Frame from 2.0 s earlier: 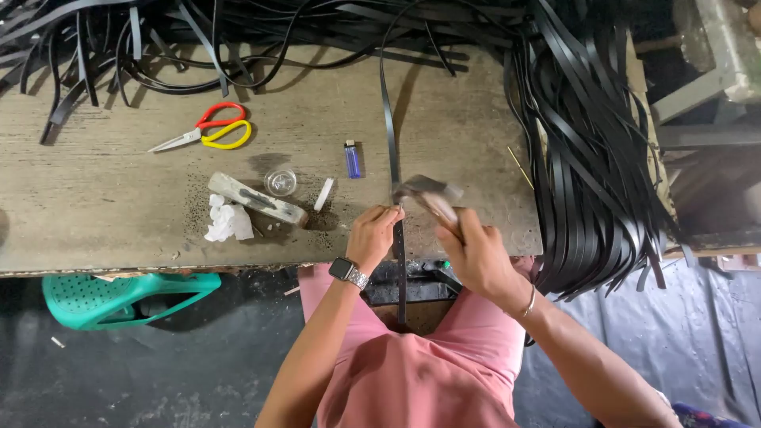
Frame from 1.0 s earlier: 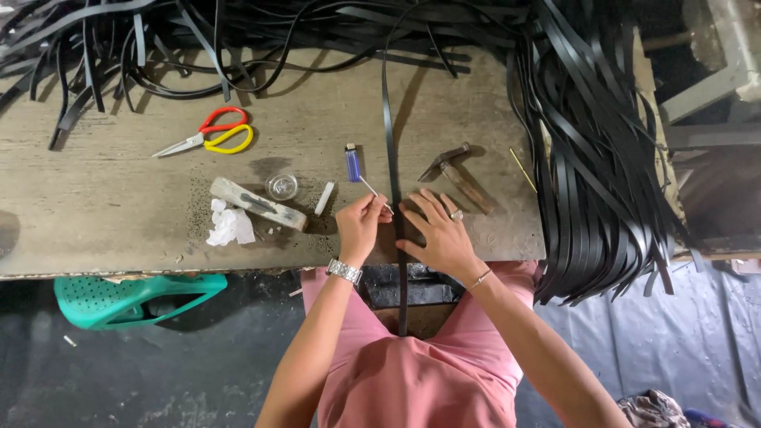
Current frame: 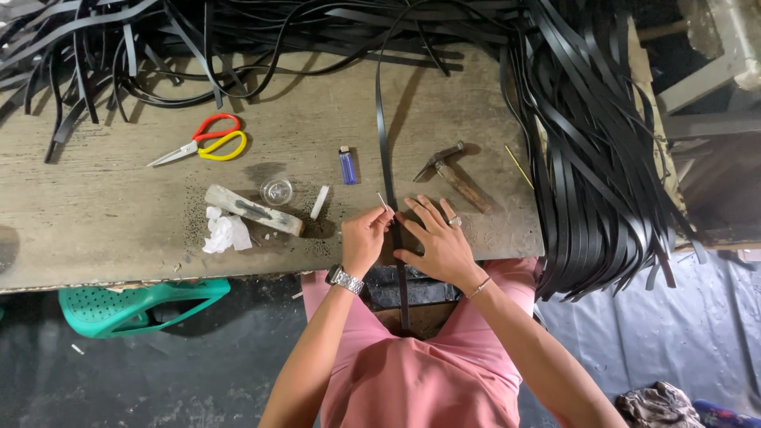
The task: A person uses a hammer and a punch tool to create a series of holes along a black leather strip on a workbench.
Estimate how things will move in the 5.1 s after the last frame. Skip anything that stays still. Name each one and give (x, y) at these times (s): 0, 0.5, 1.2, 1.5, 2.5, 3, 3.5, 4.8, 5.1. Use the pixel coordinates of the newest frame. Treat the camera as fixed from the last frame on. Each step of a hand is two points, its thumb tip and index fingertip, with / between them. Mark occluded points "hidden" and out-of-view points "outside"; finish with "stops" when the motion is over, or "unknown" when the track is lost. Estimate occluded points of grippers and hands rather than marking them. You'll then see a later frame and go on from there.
wooden-handled hammer: (453, 177) (453, 177) (417, 209) (434, 210) (458, 176) (458, 176) (458, 176) (434, 190) (446, 174)
thin steel hole punch: (385, 206) (390, 211) (396, 213) (398, 212) (366, 198) (382, 202) (390, 203) stops
left hand: (390, 212)/(393, 214) (392, 220)/(396, 224) (395, 219)/(398, 220) (397, 220)/(400, 220) (369, 200)/(379, 207) (387, 209)/(391, 211) (390, 213)/(395, 216) stops
right hand: (394, 253)/(400, 220) (446, 211)/(444, 188) (428, 237)/(445, 230) (440, 236)/(459, 243) (391, 245)/(397, 215) (392, 247)/(394, 214) (399, 238)/(402, 204) (434, 211)/(449, 204) (439, 204)/(446, 183)

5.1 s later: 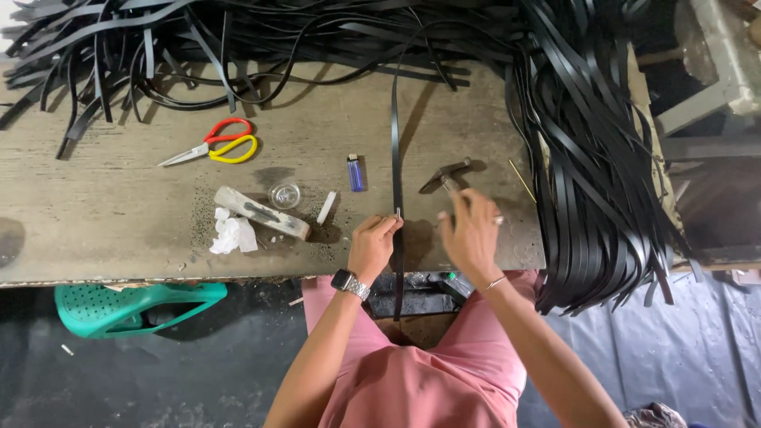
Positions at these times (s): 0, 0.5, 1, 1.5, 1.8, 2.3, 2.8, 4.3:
wooden-handled hammer: (452, 185) (453, 191) (453, 191) (453, 191) (457, 185) (434, 209) (450, 192) (458, 195)
thin steel hole punch: (398, 214) (372, 204) (384, 208) (394, 213) (397, 214) (397, 213) (397, 213) (394, 265)
left hand: (396, 223)/(401, 226) (378, 209)/(384, 211) (390, 212)/(394, 215) (392, 221)/(398, 223) (391, 222)/(396, 223) (393, 221)/(399, 224) (392, 222)/(398, 223) (408, 264)/(407, 261)
right hand: (444, 215)/(451, 195) (392, 249)/(396, 219) (393, 254)/(395, 221) (425, 222)/(434, 202) (454, 204)/(468, 198) (436, 234)/(448, 233) (449, 211)/(464, 206) (432, 264)/(420, 264)

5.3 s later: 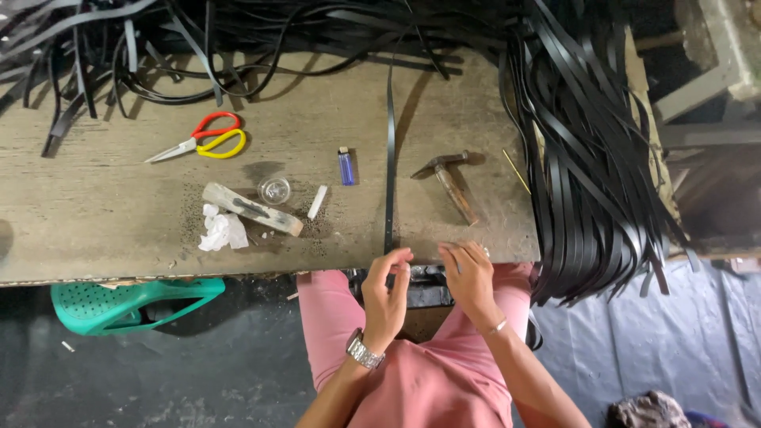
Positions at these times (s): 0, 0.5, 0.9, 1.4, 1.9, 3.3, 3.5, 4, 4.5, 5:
thin steel hole punch: (403, 260) (413, 260) (412, 255) (361, 260) (364, 270) (384, 280) (397, 277) (402, 275) stops
left hand: (406, 265)/(410, 251) (405, 264)/(413, 257) (406, 263)/(415, 258) (362, 269)/(368, 282) (365, 279)/(378, 283) (384, 287)/(394, 292) (391, 280)/(402, 285) (397, 280)/(407, 288) stops
right hand: (439, 245)/(441, 250) (434, 246)/(436, 257) (415, 278)/(423, 297) (418, 247)/(417, 225) (394, 294)/(382, 279) (399, 303)/(391, 294) (415, 263)/(406, 259) (413, 253)/(412, 266) (412, 264)/(403, 268) (413, 256)/(403, 272)

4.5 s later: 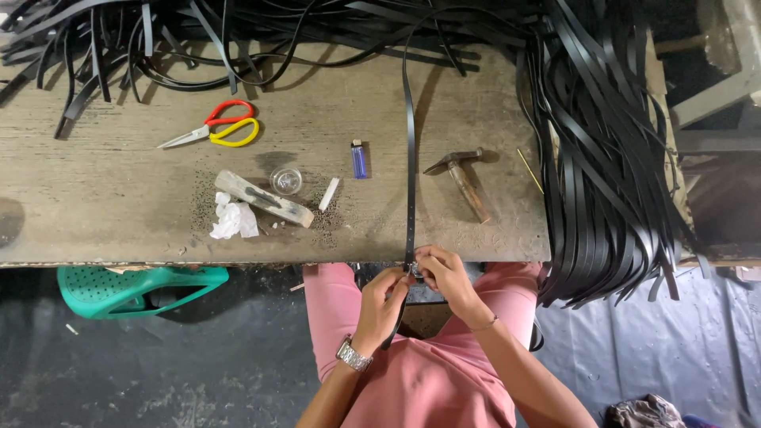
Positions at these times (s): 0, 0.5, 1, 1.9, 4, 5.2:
thin steel hole punch: (413, 272) (417, 269) (429, 269) (504, 219) stops
left hand: (406, 275)/(415, 284) (408, 274)/(418, 282) (421, 275)/(423, 278) (420, 281)/(432, 277) outside (471, 248)/(478, 246)
right hand: (422, 259)/(413, 263) (425, 251)/(413, 267) (442, 258)/(435, 263) (436, 237)/(422, 232) (627, 1)/(626, 20) (572, 263)/(584, 266)

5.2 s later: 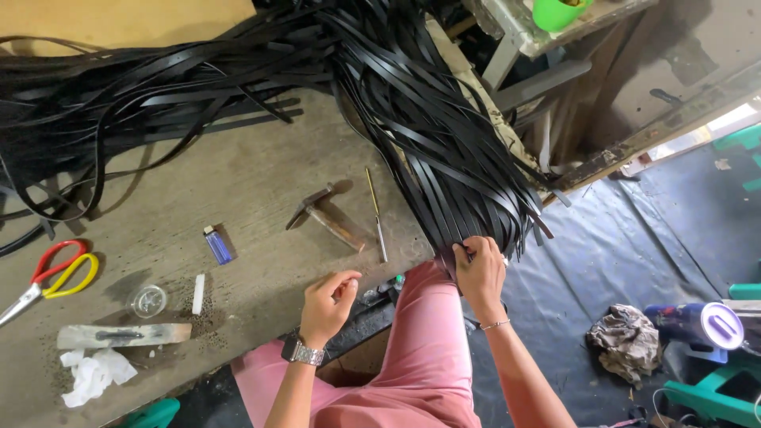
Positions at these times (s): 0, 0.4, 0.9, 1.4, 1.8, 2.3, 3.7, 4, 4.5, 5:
thin steel hole punch: (382, 240) (382, 240) (382, 240) (382, 240) (382, 240) (381, 228) (246, 324) (243, 298) (247, 295) (253, 283)
long black leather strip: (434, 202) (398, 209) (314, 216) (236, 226) (236, 222) (232, 225) (238, 222) stops
left hand: (354, 284)/(360, 279) (356, 295)/(368, 289) (316, 338)/(315, 331) (295, 326)/(284, 311) (300, 321)/(289, 314) (294, 305)/(289, 301) (227, 324)/(239, 312) (231, 296)/(242, 279) (250, 291)/(249, 284) (259, 277)/(257, 278)
right hand: (457, 248)/(467, 247) (408, 251)/(419, 264) (305, 168)/(323, 187) (259, 233)/(250, 209) (295, 285)/(288, 275) (382, 231)/(392, 234) (284, 316)/(267, 276) (287, 317)/(269, 269) (280, 318)/(263, 275) (279, 318)/(265, 272)

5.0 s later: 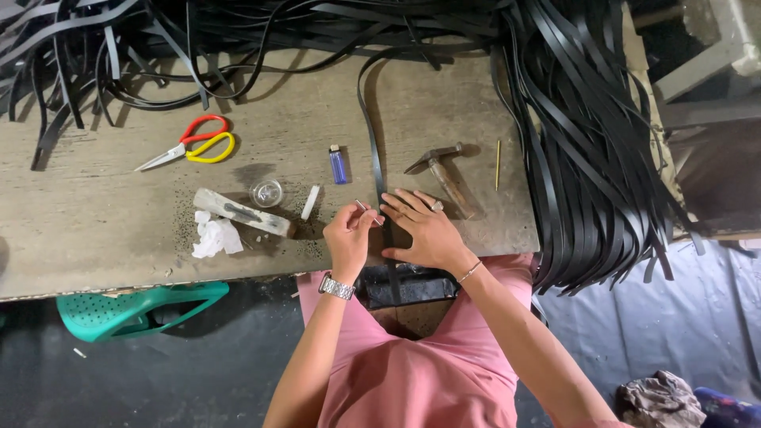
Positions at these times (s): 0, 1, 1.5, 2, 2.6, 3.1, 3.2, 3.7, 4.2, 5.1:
wooden-handled hammer: (446, 178) (446, 178) (446, 178) (446, 178) (413, 225) (418, 219) (433, 207) (447, 181) stops
thin steel hole punch: (369, 213) (370, 216) (373, 216) (381, 220) (386, 222) (388, 224) (387, 224) (380, 220) (367, 211) (381, 215)
left hand: (373, 210)/(370, 210) (375, 212)/(371, 213) (377, 212)/(374, 212) (388, 222)/(388, 227) (392, 224)/(390, 232) (392, 227)/(391, 233) (392, 225)/(391, 233) (389, 221)/(388, 228) (370, 205)/(374, 209) (386, 217)/(387, 223)
right hand: (377, 253)/(380, 207) (377, 253)/(378, 208) (377, 253)/(379, 208) (438, 192)/(449, 169) (417, 245)/(431, 248) (424, 241)/(441, 247) (429, 230)/(447, 235) (386, 245)/(386, 212) (382, 257)/(385, 218) (446, 192)/(460, 181)

